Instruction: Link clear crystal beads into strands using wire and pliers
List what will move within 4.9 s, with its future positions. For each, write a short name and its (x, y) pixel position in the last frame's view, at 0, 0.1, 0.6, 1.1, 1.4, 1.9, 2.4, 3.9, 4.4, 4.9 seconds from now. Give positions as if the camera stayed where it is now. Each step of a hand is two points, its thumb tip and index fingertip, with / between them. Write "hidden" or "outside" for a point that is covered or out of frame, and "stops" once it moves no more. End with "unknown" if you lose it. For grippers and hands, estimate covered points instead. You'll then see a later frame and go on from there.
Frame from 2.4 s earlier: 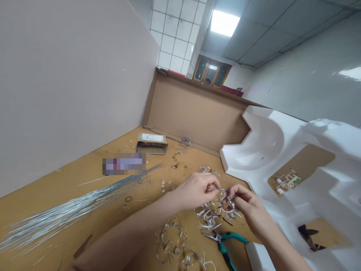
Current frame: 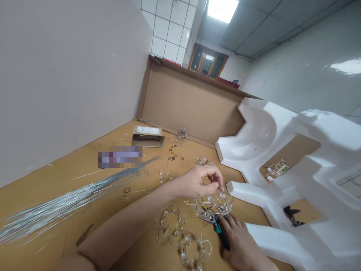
wire strand with crystal beads: (214, 206) (215, 206) (211, 200) (207, 193) (207, 192) (206, 194) (206, 197) (210, 202) (211, 205) (211, 208)
teal-handled needle-nose pliers: (217, 224) (217, 224) (217, 228) (233, 223) (258, 211) (246, 200) (246, 202) (253, 204) (258, 210) (263, 215)
left hand: (215, 185)/(223, 189) (215, 186)/(223, 189) (213, 180)/(220, 183) (209, 177)/(216, 178) (210, 176)/(215, 178) (211, 177)/(216, 180) (211, 179)/(216, 181) (214, 185)/(221, 190) (213, 187)/(220, 192) (215, 190)/(219, 193)
right hand: (229, 248)/(218, 215) (229, 246)/(216, 215) (227, 253)/(220, 217) (244, 247)/(228, 224) (263, 225)/(257, 206) (261, 217)/(257, 202) (260, 219)/(255, 203) (279, 220)/(262, 202) unknown

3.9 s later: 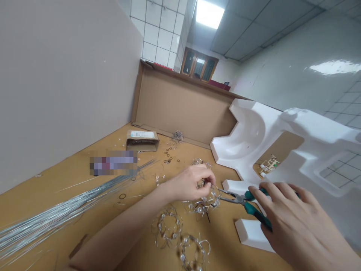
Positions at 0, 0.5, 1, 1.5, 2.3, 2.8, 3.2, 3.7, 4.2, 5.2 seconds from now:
wire strand with crystal beads: (205, 201) (206, 204) (206, 207) (206, 209) (209, 210) (216, 212) (219, 209) (220, 209) (216, 203) (213, 196)
teal-handled needle-nose pliers: (245, 199) (250, 204) (254, 209) (247, 208) (247, 210) (248, 210) (248, 210) (248, 207) (265, 194) (215, 207)
left hand: (208, 184)/(215, 188) (207, 186)/(214, 190) (209, 189)/(213, 192) (210, 188)/(214, 190) (210, 186)/(214, 188) (211, 186)/(215, 188) (213, 189)/(215, 190) (213, 189)/(217, 190) (212, 182)/(216, 183) (214, 180)/(214, 179)

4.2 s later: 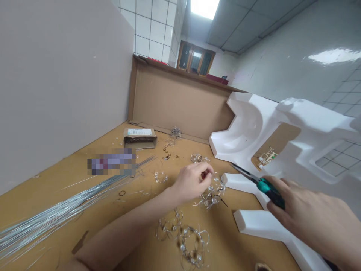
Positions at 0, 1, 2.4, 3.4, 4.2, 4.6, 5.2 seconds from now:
wire strand with crystal beads: (213, 196) (210, 188) (211, 166) (208, 167) (206, 173) (214, 172) (226, 173)
teal-handled needle-nose pliers: (261, 184) (214, 199) stops
left hand: (209, 176)/(213, 176) (211, 173)/(211, 172) (202, 176)/(205, 155) (194, 169)/(199, 164) (202, 173)/(206, 166) (209, 180)/(216, 161) (211, 177)/(219, 176)
right hand: (273, 194)/(269, 184) (217, 181)/(212, 182) (224, 165)/(221, 160) (216, 172)/(217, 161) (201, 185)/(201, 164) (203, 181)/(201, 173) (212, 179)/(211, 169)

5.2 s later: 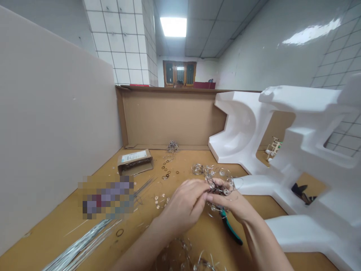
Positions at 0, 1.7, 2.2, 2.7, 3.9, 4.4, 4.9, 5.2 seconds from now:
wire strand with crystal beads: (219, 189) (221, 195) (217, 196) (210, 202) (224, 173) stops
coiled ring of wire and crystal beads: (204, 265) (204, 265) (204, 265) (204, 265) hidden hidden outside (211, 265)
left hand: (207, 196)/(215, 191) (212, 197)/(213, 186) (212, 199)/(215, 190) (196, 176)/(193, 166) (102, 171)/(112, 169) unknown
right hand: (208, 197)/(207, 184) (204, 208)/(203, 203) unknown

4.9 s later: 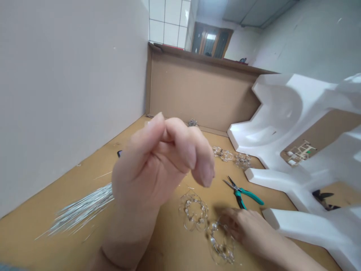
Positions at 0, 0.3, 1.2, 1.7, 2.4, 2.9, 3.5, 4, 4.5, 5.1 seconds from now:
coiled ring of wire and crystal beads: (221, 242) (222, 227) (220, 224) stops
small black elastic band: hidden hidden hidden (192, 150) (227, 194) (224, 191) (228, 198) (234, 195) (241, 198) (239, 191)
left hand: (163, 106)/(190, 160) (222, 132)/(222, 136) unknown
right hand: (230, 226)/(226, 225) (231, 215)/(222, 211) (231, 190)/(229, 185) unknown

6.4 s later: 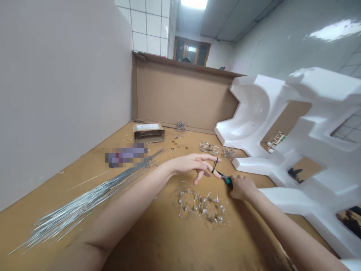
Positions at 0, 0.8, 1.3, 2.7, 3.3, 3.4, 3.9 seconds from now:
teal-handled needle-nose pliers: (227, 181) (236, 176) hidden (227, 174) (225, 176) stops
small black elastic band: (215, 166) (212, 160) (213, 161) (214, 171) (215, 172) (215, 173) (216, 177)
left hand: (211, 170)/(225, 162) (206, 164)/(220, 156) (207, 166)/(223, 159) (215, 173)/(227, 167) (217, 175)/(226, 173) (218, 176)/(226, 174) (217, 175)/(229, 170)
right hand: (230, 190)/(231, 181) (253, 194)/(230, 181) unknown

